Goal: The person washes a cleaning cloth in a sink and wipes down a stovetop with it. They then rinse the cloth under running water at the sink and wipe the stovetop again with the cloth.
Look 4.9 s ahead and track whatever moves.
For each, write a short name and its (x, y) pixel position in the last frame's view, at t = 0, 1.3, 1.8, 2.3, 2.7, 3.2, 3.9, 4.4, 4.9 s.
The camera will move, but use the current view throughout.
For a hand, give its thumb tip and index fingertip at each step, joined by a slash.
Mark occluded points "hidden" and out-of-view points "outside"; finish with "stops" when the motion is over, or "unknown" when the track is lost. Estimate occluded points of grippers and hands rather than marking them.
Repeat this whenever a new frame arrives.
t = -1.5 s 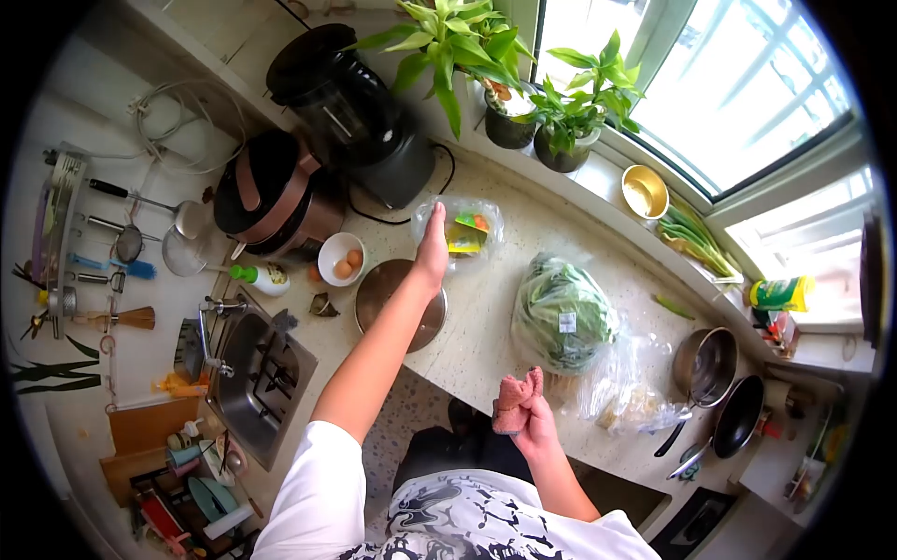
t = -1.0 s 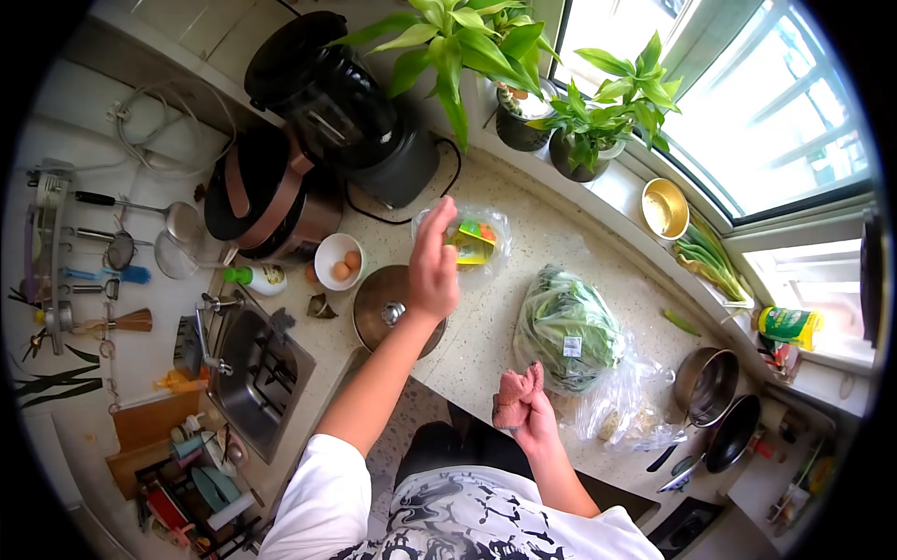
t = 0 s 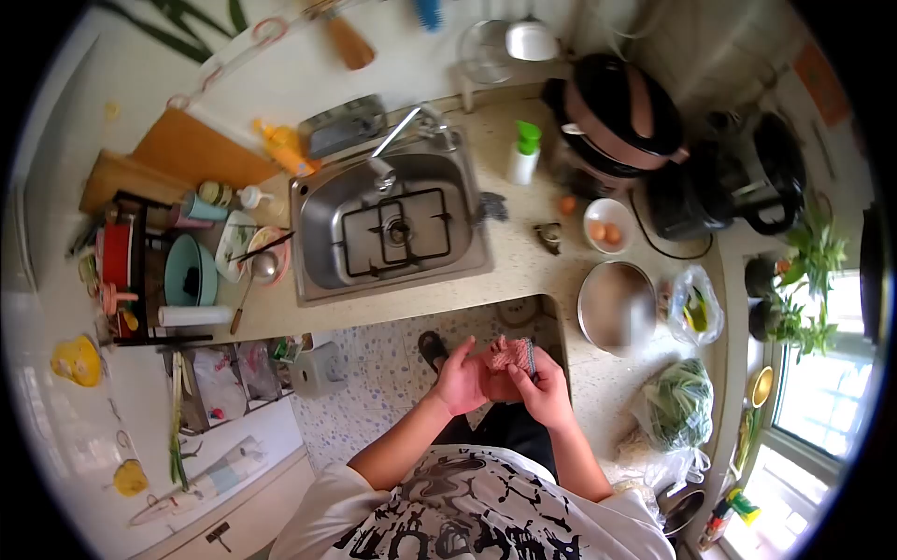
pink cleaning cloth: (507, 358) (388, 223) (387, 216) (394, 219) (393, 216) (393, 218) (390, 220) (388, 207) (393, 220)
left hand: (469, 337)/(512, 340) (368, 217)/(384, 214) (375, 203)/(391, 201) (382, 194)/(387, 200) (390, 202)/(394, 204) (389, 208)/(391, 216) (368, 200)/(384, 204) (385, 194)/(388, 203) (387, 209)/(393, 216)
right hand: (511, 369)/(508, 354) (420, 170)/(426, 138) (416, 161)/(425, 137) (406, 206)/(405, 209) (395, 206)/(393, 208) (395, 209)/(391, 212) (416, 196)/(411, 211) (389, 202)/(391, 199) (389, 213)/(391, 209)

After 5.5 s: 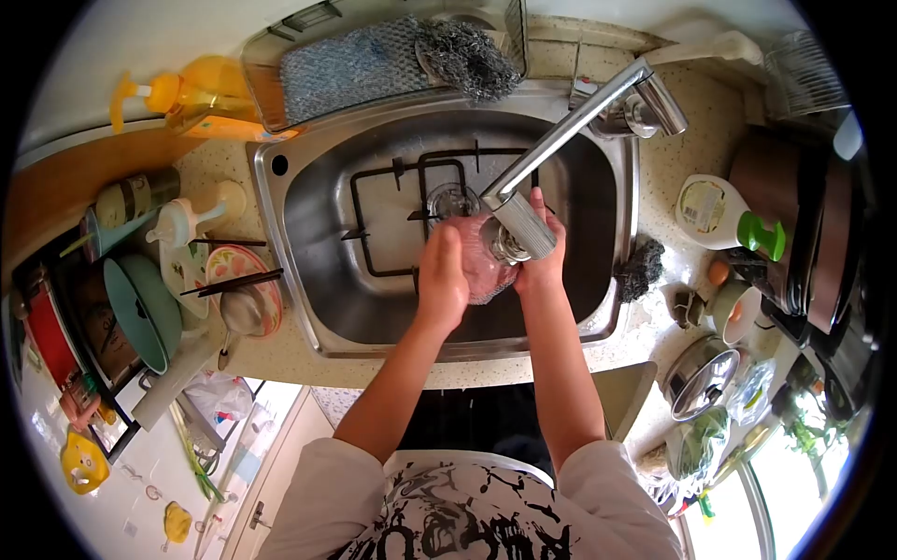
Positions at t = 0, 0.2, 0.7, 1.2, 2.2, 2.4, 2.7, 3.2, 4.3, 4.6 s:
pink cleaning cloth: (481, 262) (489, 253) (482, 246) (468, 238) (473, 237) (484, 240) (481, 239) (474, 248) (474, 252) (463, 256)
chrome faucet lever: (577, 60) (577, 60) (577, 60) (577, 60) (577, 60) (577, 60) (577, 60) (596, 59) stops
left hand: (449, 227)/(472, 219) (495, 240)/(490, 233) (481, 233)/(483, 240) (429, 207)/(468, 203) (467, 221)/(468, 217) (455, 207)/(477, 207) (445, 200)/(487, 192) (440, 217)/(471, 212) (473, 255)/(458, 281) (454, 235)/(446, 262)
right hand: (539, 189)/(522, 220) (507, 198)/(489, 213) (484, 225)/(479, 219) (536, 218)/(532, 207) (489, 209)/(475, 216) (506, 198)/(496, 204) (528, 136)/(547, 86) (554, 111)/(551, 93) (471, 232)/(461, 250) (467, 236)/(457, 254)

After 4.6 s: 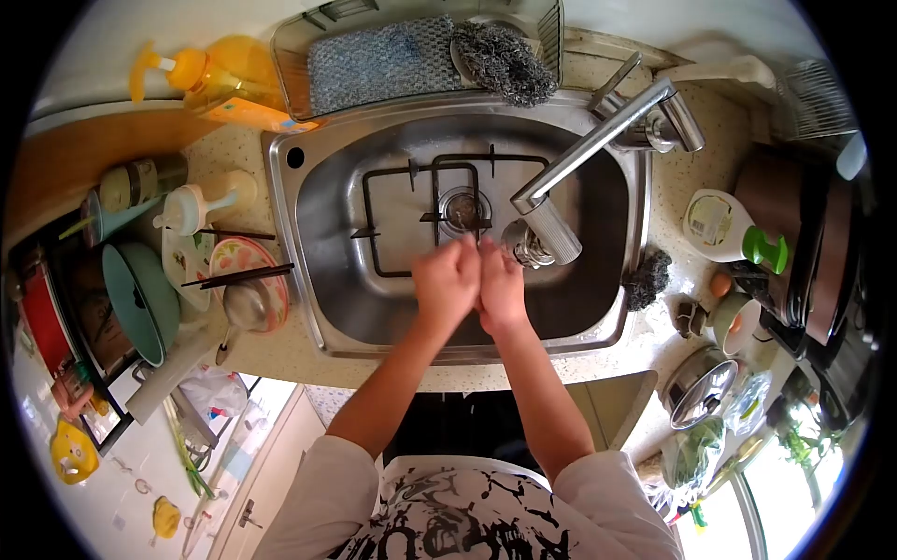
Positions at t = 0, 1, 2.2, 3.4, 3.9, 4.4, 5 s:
pink cleaning cloth: (478, 259) (465, 254) (498, 258) (466, 331) (429, 355) (566, 475) (540, 550)
left hand: (471, 238)/(461, 265) (467, 229)/(473, 262) (416, 331)/(449, 314) (459, 344)/(444, 303) (355, 348)/(393, 323) (533, 447)/(550, 403) (543, 545)/(547, 541)
right hand: (483, 240)/(471, 256) (497, 276)/(509, 249) (494, 232)/(487, 225) (455, 378)/(471, 287) (503, 351)/(481, 336) (580, 493)/(591, 472) (535, 558)/(542, 553)

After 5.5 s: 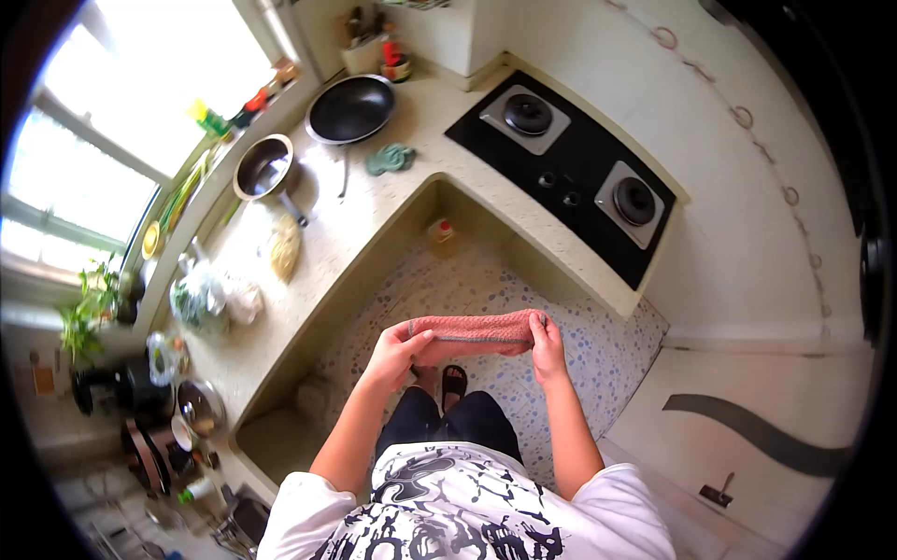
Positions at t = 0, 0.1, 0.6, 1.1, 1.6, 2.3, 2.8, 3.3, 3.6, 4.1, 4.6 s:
pink cleaning cloth: (472, 335) (490, 325) (512, 234) (553, 218) (564, 186) (561, 193) (563, 193) (563, 189) (561, 188) (552, 178) (556, 189)
left hand: (431, 336)/(434, 321) (445, 307)/(441, 285) (466, 244)/(474, 230) (522, 196)/(518, 193) (544, 186)/(550, 170) (546, 190)/(558, 178) (548, 189)/(561, 177) (548, 187)/(559, 175) (548, 186)/(559, 175) (544, 180)/(549, 169) (545, 194)/(551, 180)
right hand: (531, 316)/(523, 310) (551, 307)/(549, 297) (550, 271)/(553, 259) (592, 224)/(597, 223) (571, 208)/(586, 189) (565, 212)/(575, 192) (567, 210)/(573, 193) (571, 205)/(575, 189) (566, 199)/(570, 187) (554, 184)/(558, 176) (563, 199)/(562, 185)

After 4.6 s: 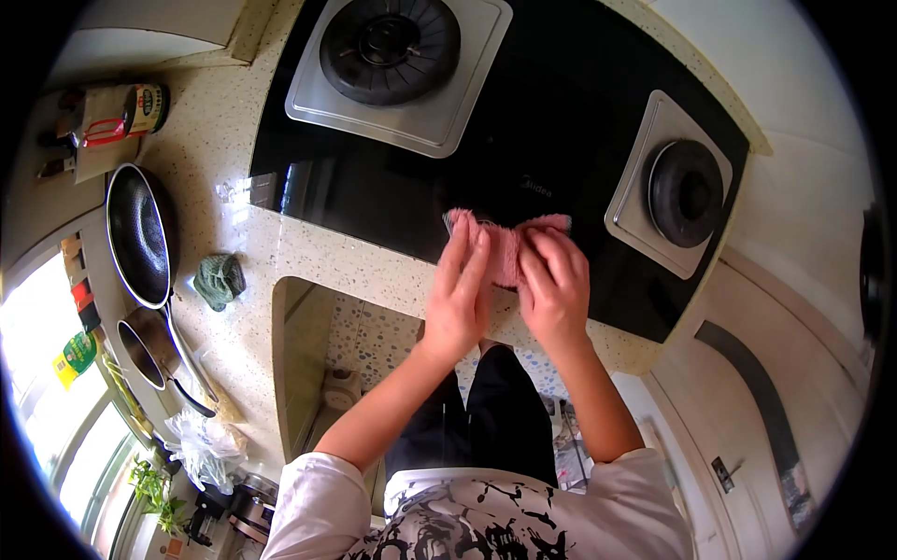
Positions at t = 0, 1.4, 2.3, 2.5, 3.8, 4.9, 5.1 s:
pink cleaning cloth: (505, 251) (512, 286) (442, 259) (509, 283) (544, 119) (518, 88) (507, 94)
left hand: (481, 269)/(489, 235) (490, 315)/(488, 273) (419, 277)/(422, 228) (479, 312)/(486, 264) (379, 248)/(353, 216) stops
right hand: (525, 264)/(518, 236) (527, 312)/(543, 283) (459, 318)/(471, 274) (519, 327)/(543, 289) (512, 102)/(534, 51) (489, 69)/(503, 22) (474, 87)/(491, 33)

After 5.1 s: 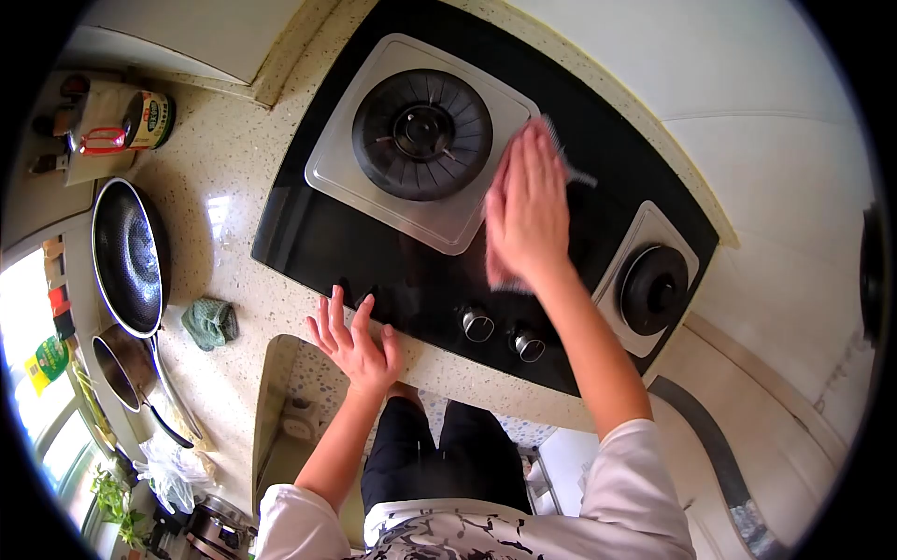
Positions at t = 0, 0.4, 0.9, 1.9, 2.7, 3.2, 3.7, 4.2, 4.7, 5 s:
pink cleaning cloth: (521, 204) (540, 187) (536, 232) (552, 213) (576, 352) (611, 389) (625, 381) (689, 301) (702, 265) (702, 261)
left hand: (382, 325)/(365, 297) (383, 325)/(366, 297) (382, 326)/(364, 297) (384, 324)/(364, 295) (390, 322)/(369, 295) (387, 326)/(369, 298) (433, 350)/(423, 322) (437, 348)/(425, 320) (434, 349)/(419, 321) (429, 348)/(418, 321)
right hand: (493, 190)/(520, 141) (509, 164)/(545, 118) (502, 220)/(542, 170) (517, 206)/(547, 155) (558, 359)/(573, 326) (612, 376)/(641, 366) (629, 368)/(655, 352) (692, 285)/(707, 261) (700, 254)/(703, 227) (699, 263)/(703, 236)

